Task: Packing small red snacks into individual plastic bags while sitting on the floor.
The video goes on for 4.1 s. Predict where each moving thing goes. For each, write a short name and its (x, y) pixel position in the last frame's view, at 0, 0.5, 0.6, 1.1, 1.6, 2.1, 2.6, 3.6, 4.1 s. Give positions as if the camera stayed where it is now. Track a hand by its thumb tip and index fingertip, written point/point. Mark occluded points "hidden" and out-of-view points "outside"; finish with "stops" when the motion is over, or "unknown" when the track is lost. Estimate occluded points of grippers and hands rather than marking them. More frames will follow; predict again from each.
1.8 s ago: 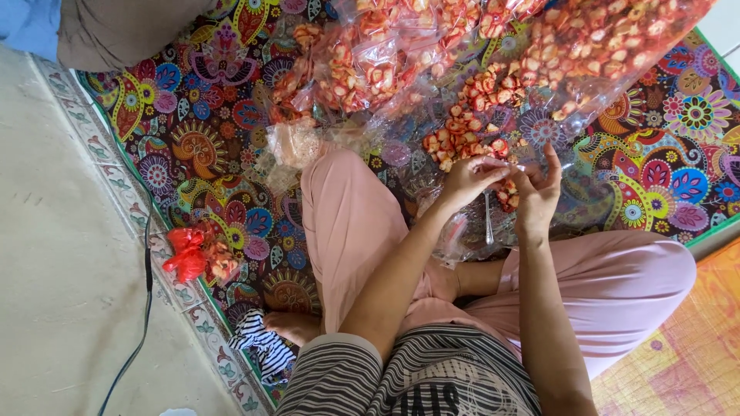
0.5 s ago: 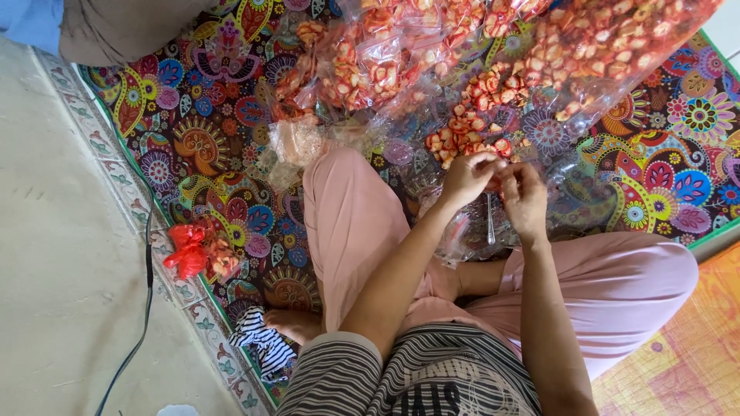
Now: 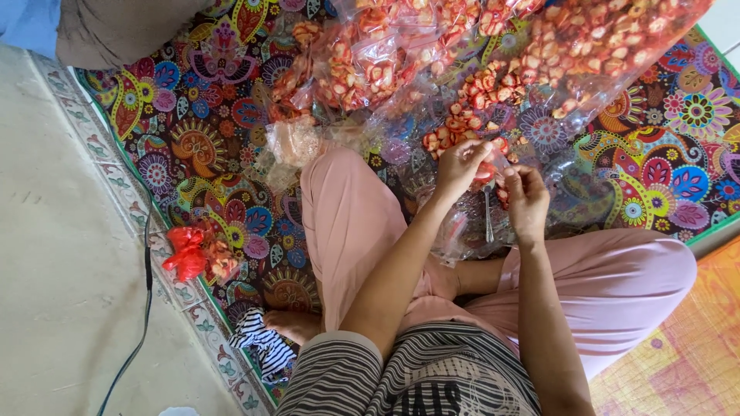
small clear bag of red snacks: (487, 170) (492, 172) (471, 157) (354, 130) (490, 173) (496, 178) stops
left hand: (489, 144)/(490, 145) (489, 162)/(487, 156) (473, 141)/(473, 136) (361, 115)/(351, 105) (486, 161)/(486, 158) (495, 178)/(493, 169) (497, 180)/(495, 171) (493, 179)/(492, 173) (492, 181)/(491, 175)
right hand: (510, 168)/(507, 172) (514, 173)/(512, 176) (525, 174)/(522, 172) (528, 185)/(526, 182) (503, 168)/(500, 172) (505, 179)/(506, 181) (497, 180)/(498, 180) stops

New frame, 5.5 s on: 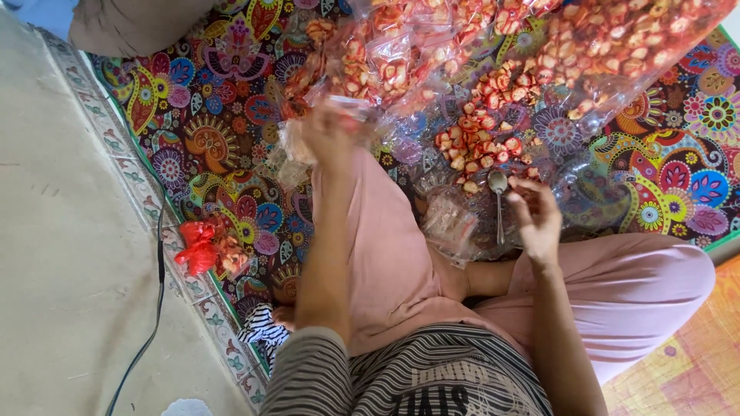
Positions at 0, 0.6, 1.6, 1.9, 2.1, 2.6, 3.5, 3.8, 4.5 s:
small clear bag of red snacks: (349, 119) (299, 113) (309, 121) stops
small clear zip bag: hidden hidden (339, 124) (388, 119) (488, 152) (516, 180) (511, 170) (498, 191) (434, 164)
left hand: (345, 111)/(350, 105) (325, 94)/(320, 91) (332, 121)/(326, 124) (383, 141)/(373, 126) (476, 159)/(463, 153) (518, 187)/(508, 175) (520, 179)/(503, 182) (504, 163)/(498, 161) (454, 145)/(444, 148)
right hand: (509, 195)/(514, 183) (505, 204)/(509, 202) (502, 204)/(504, 203) (492, 201)/(490, 200) (498, 190)/(496, 187) (517, 189)/(516, 188) (516, 191)/(509, 193) (506, 193)/(501, 196) (497, 213)/(513, 208)

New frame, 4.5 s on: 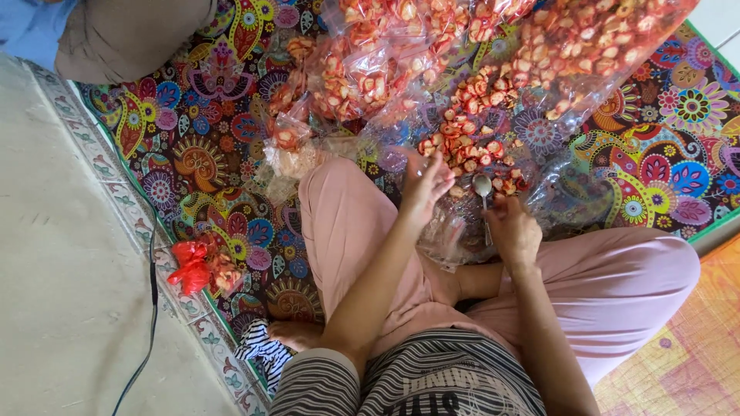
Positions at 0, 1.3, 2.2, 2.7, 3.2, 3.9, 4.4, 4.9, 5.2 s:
small clear zip bag: (419, 171) (400, 170) (459, 155) (471, 153) (446, 170) (436, 166) (446, 165) stops
metal spoon: (484, 203) (475, 192) (530, 168) (506, 149) (519, 104) (548, 162) (535, 176) (517, 175) (516, 171)
left hand: (436, 152)/(428, 155) (409, 155)/(407, 162) (442, 129)/(454, 142) (450, 118)/(463, 134) (431, 148)/(440, 157) (420, 141)/(429, 153) (429, 138)/(438, 150) stops
right hand: (485, 215)/(501, 209) (488, 187)/(478, 191) (563, 167)/(562, 156) (535, 167)/(529, 159) (507, 117)/(506, 110) (558, 169)/(554, 162) (561, 184)/(564, 173) (531, 178)/(529, 170) (542, 173)/(539, 166)

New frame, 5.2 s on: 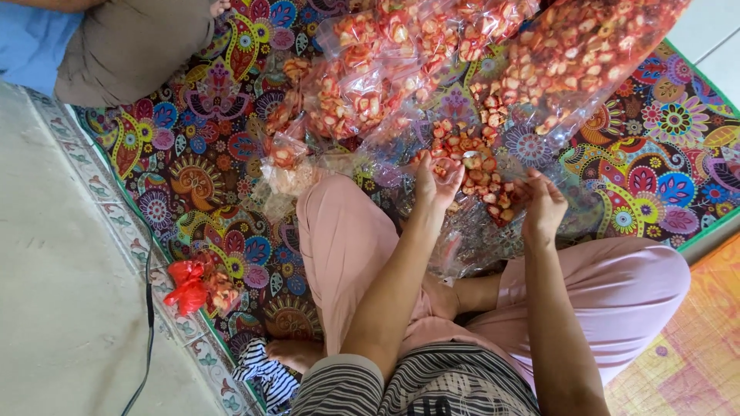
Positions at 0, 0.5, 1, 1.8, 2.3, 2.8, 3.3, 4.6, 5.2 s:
small clear zip bag: (442, 171) (454, 172) (437, 172) (432, 171) (442, 170) (456, 163) (446, 169) (478, 178) (493, 199)
metal spoon: (511, 177) (490, 169) (530, 148) (503, 170) (512, 174) (490, 165) (482, 206) (459, 209) (459, 209)
left hand: (425, 147)/(436, 159) (436, 149)/(447, 159) (424, 147)/(430, 159) (415, 148)/(423, 158) (425, 146)/(433, 158) (434, 143)/(449, 153) (451, 159)/(453, 158) (473, 169)/(467, 173) (489, 198)/(495, 184)
right hand: (535, 180)/(531, 173) (520, 178)/(512, 170) (554, 170)/(557, 158) (519, 165)/(516, 157) (539, 175)/(536, 167) (526, 172)/(518, 164) (491, 227)/(488, 225) (489, 202)/(503, 191) (496, 205)/(506, 195)

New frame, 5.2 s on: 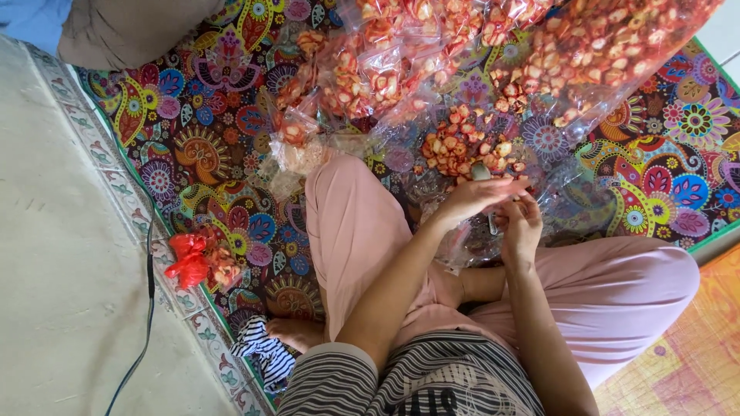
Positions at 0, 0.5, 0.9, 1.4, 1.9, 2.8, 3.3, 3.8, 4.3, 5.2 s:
small clear zip bag: (504, 194) (496, 191) (478, 165) (324, 105) hidden hidden hidden hidden hidden hidden
small empty plastic bag: hidden hidden hidden hidden (236, 173) (217, 193) stops
larger empty clear plastic bag: hidden hidden hidden hidden hidden (350, 139) (322, 125) (436, 187) (461, 181) (487, 187)
left hand: (501, 193)/(508, 180) (481, 194)/(485, 180) (463, 173)/(470, 157) (340, 119)/(313, 109) (226, 193)/(226, 192) (356, 144)/(351, 134) (326, 125)/(326, 119) (406, 146)/(439, 137) (445, 155)/(453, 139) (457, 179)/(452, 163)
right hand: (507, 201)/(517, 191) (523, 194)/(512, 196) (512, 194)/(507, 187) (514, 199)/(509, 189) (519, 200)/(514, 192) (523, 199)/(520, 192) (517, 198)/(513, 191) (448, 223)/(475, 174) (474, 201)/(476, 199) (514, 199)/(511, 197)

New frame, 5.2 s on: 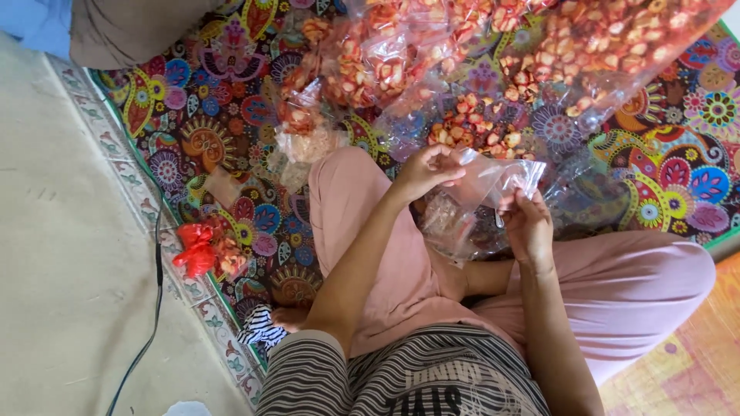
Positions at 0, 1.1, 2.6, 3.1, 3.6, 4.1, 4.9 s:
larger empty clear plastic bag: (495, 181) (516, 180) (296, 112) (216, 195) stops
small clear plastic pouch: hidden hidden hidden hidden hidden (457, 221) (467, 196)
left hand: (464, 173)/(459, 156) (374, 130)/(363, 113) (287, 127)/(269, 115) (213, 206)/(210, 204) (324, 160)/(300, 157) (439, 234)/(436, 226) (455, 178)/(451, 174)
right hand: (523, 193)/(521, 191) (541, 191)/(537, 190) (526, 196)/(522, 186) (523, 195)/(519, 185) (480, 215)/(482, 212) (474, 219)/(474, 213) (481, 197)/(484, 192)

